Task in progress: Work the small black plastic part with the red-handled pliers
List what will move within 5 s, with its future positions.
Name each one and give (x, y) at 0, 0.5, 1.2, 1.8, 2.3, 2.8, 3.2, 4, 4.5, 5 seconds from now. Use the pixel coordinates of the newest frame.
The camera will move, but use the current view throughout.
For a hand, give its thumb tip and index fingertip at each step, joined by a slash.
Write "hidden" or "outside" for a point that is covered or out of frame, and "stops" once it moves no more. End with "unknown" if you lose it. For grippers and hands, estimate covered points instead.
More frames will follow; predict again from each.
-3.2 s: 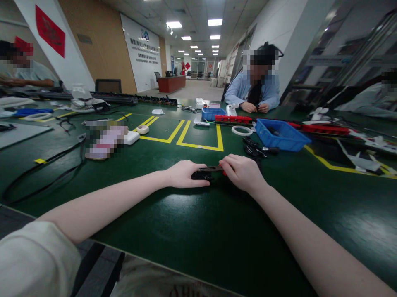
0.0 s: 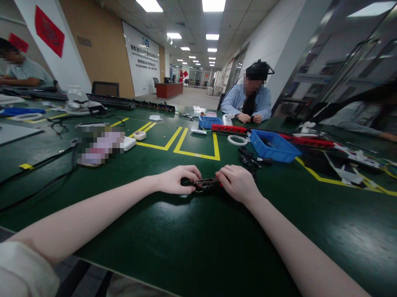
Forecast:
left hand: (195, 189)/(200, 189) (197, 197)/(198, 191) (198, 199)/(199, 189) (200, 200)/(208, 181) (201, 198)/(209, 180) (202, 196)/(201, 187) (201, 201)/(197, 188) (200, 200)/(195, 189) stops

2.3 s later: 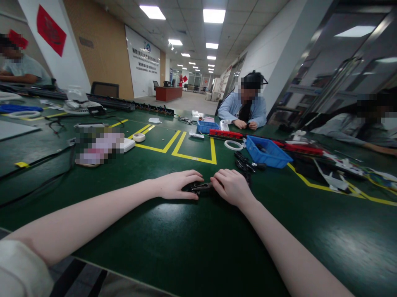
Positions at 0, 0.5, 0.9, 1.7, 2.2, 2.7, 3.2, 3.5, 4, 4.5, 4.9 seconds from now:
left hand: (197, 200)/(206, 182) (198, 199)/(197, 189) (197, 203)/(194, 190) stops

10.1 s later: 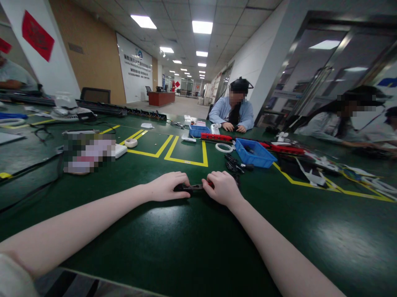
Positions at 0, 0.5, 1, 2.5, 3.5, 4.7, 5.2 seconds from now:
right hand: (203, 179)/(210, 186) (203, 180)/(208, 185) (203, 179)/(209, 186) (201, 181)/(206, 187) (200, 182)/(205, 185) (198, 189)/(202, 184) (199, 189)/(205, 187)

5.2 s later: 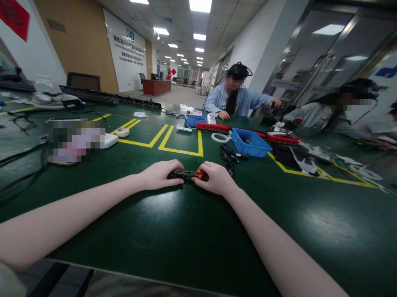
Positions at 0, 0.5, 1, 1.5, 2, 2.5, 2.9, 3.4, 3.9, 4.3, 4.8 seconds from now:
red-handled pliers: (197, 174) (197, 172) (198, 171) (196, 172) (199, 168) (200, 166) (200, 167) stops
left hand: (183, 181)/(182, 172) (183, 179)/(179, 174) (181, 175)/(178, 172) (180, 178)/(177, 176) (177, 173)/(179, 173) (175, 170)/(178, 173) (177, 167)/(179, 169) (181, 175)/(183, 173) (180, 171)/(181, 173) (181, 179)/(182, 175) (181, 180)/(177, 174)
right hand: (193, 178)/(200, 176) (194, 177)/(200, 175) (194, 173)/(200, 173) (193, 175)/(199, 173) (195, 171)/(200, 169) (197, 169)/(202, 168) (196, 170)/(201, 169) stops

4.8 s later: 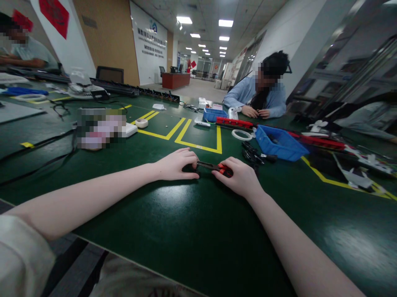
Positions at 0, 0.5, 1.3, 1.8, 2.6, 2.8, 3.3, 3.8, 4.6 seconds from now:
left hand: (198, 177)/(193, 171) (197, 173)/(197, 167) (193, 169)/(199, 168) (193, 172)/(197, 166) (198, 182)/(193, 169) (198, 181)/(193, 169) stops

